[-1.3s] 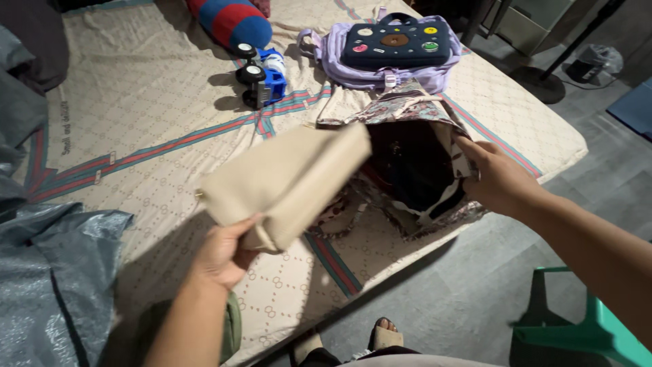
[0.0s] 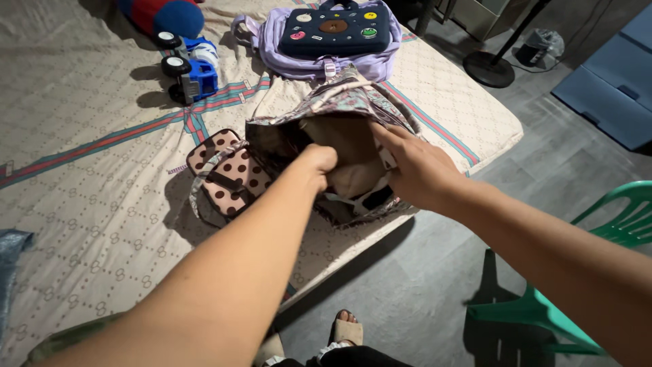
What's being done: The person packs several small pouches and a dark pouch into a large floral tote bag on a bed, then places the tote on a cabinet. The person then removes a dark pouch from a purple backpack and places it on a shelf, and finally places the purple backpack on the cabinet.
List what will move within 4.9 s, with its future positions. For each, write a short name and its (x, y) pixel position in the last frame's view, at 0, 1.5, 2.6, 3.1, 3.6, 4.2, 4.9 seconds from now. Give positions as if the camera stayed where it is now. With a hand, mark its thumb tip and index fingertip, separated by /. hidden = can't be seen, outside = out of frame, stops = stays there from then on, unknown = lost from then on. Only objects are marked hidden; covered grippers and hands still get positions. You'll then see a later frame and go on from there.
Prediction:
beige leather pouch: (348, 155) (400, 118) (400, 118) (400, 118) (400, 118) hidden hidden
large floral tote bag: (336, 148) (368, 123) (342, 138) (333, 131) (309, 129) (301, 129) (311, 127)
left hand: (345, 147)/(357, 143) (317, 119)/(316, 128) (314, 97)/(324, 93) (313, 57)/(323, 40) (271, 82)/(270, 49) (275, 74)/(287, 94) (280, 103)/(277, 75)
right hand: (399, 175)/(373, 122) (411, 81)/(403, 54) (401, 132)/(398, 108) (381, 113)/(351, 100) (367, 104)/(361, 97) (316, 102)/(304, 91) (292, 92)/(284, 86)

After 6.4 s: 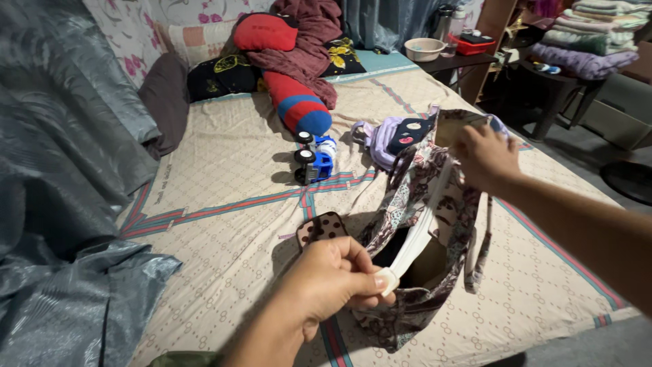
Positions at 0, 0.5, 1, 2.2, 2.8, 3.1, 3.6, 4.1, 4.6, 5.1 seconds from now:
large floral tote bag: (428, 229) (425, 226) (424, 229) (423, 215) (433, 245) stops
pink polka-dot cosmetic bag: (321, 232) (321, 232) (321, 232) (333, 250) (273, 161) (363, 322) outside hidden hidden hidden
left hand: (384, 279)/(372, 271) (375, 259)/(367, 253) (412, 215)/(390, 218) (324, 259)/(319, 260) (321, 198)/(307, 187) (316, 236)/(285, 225) outside unknown
right hand: (454, 149)/(460, 146) (455, 152)/(494, 131) (460, 193)/(462, 203) (453, 193)/(490, 159) (301, 168)/(359, 142) (388, 228)/(361, 230) outside unknown

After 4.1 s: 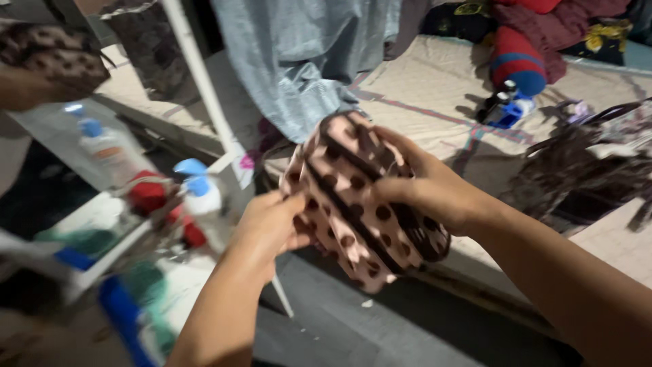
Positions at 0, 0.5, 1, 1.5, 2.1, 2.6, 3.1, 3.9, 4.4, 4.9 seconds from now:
pink polka-dot cosmetic bag: (362, 202) (169, 329) (125, 314) (104, 303) (115, 302) (96, 308) outside hidden hidden hidden
left hand: (304, 194)/(315, 199) (173, 315)/(179, 290) (148, 336)/(142, 319) (132, 334)/(139, 321) (129, 333)/(128, 312) (125, 322)/(118, 302) (115, 319)/(65, 282) (378, 187)/(376, 190) (357, 201)/(353, 212) (372, 180)/(362, 182)
right hand: (374, 195)/(376, 133) (193, 303)/(219, 214) (122, 292)/(172, 211) (99, 293)/(134, 210) (123, 316)/(167, 236) (120, 316)/(154, 235) (164, 285)/(175, 249) (439, 215)/(444, 217) (468, 190)/(470, 194) (467, 187)/(467, 192)

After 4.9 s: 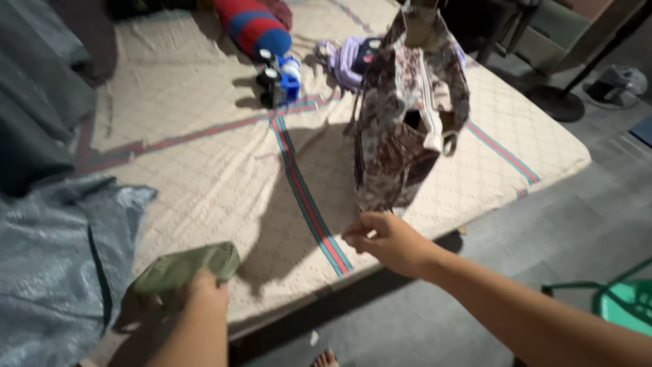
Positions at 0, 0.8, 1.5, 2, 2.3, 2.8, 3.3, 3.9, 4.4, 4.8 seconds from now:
olive green zip pouch: (181, 277) outside outside outside outside outside outside outside outside outside
left hand: (209, 264)/(199, 274) (650, 15)/(613, 24) outside outside outside outside outside outside outside outside
right hand: (345, 241)/(344, 238) outside/(608, 28) outside outside outside outside outside outside outside outside

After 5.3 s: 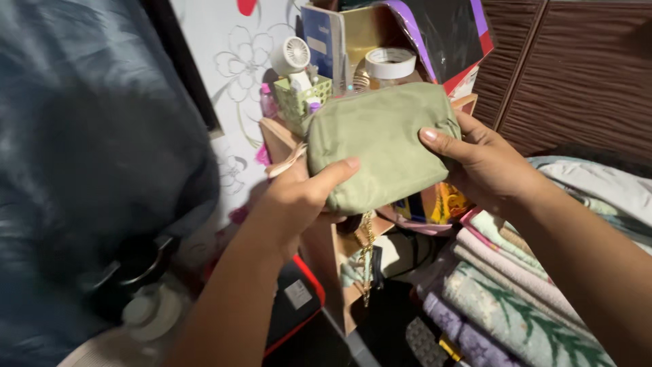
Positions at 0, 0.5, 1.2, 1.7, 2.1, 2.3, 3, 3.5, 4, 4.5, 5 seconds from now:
olive green zip pouch: (380, 146) (416, 135) (388, 47) (359, 29) (367, 48) (368, 46) (351, 17) outside outside outside outside
white tape roll: (390, 62) (390, 62) (390, 62) (390, 62) (390, 62) (390, 62) (405, 82) (417, 82) stops
left hand: (349, 173)/(343, 153) (404, 158)/(376, 141) (357, 73)/(338, 64) (323, 42)/(323, 39) (319, 60)/(306, 63) (321, 52)/(301, 61) (291, 18)/(286, 25) outside outside outside (324, 3)/outside
right hand: (429, 134)/(415, 111) (447, 120)/(441, 122) (450, 118)/(430, 109) (428, 98)/(417, 94) (416, 89)/(416, 77) (415, 85)/(419, 70) (419, 36)/(419, 36) (401, 4)/outside (402, 10)/outside (426, 11)/outside (391, 22)/outside

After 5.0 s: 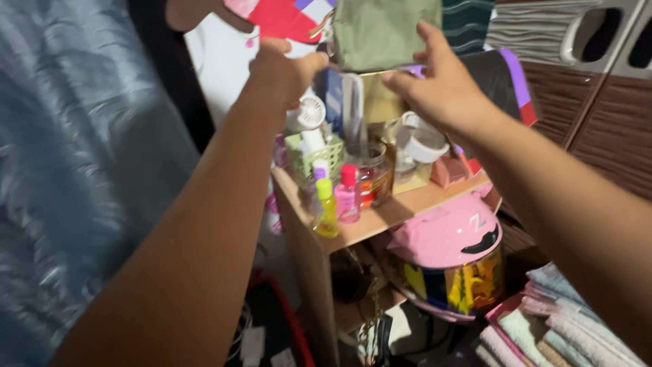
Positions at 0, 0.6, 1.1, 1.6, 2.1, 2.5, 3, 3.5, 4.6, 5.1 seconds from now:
left hand: (324, 61)/(286, 48) (246, 163)/(210, 144) outside unknown
right hand: (388, 79)/(423, 27) (262, 182)/(277, 122) outside unknown

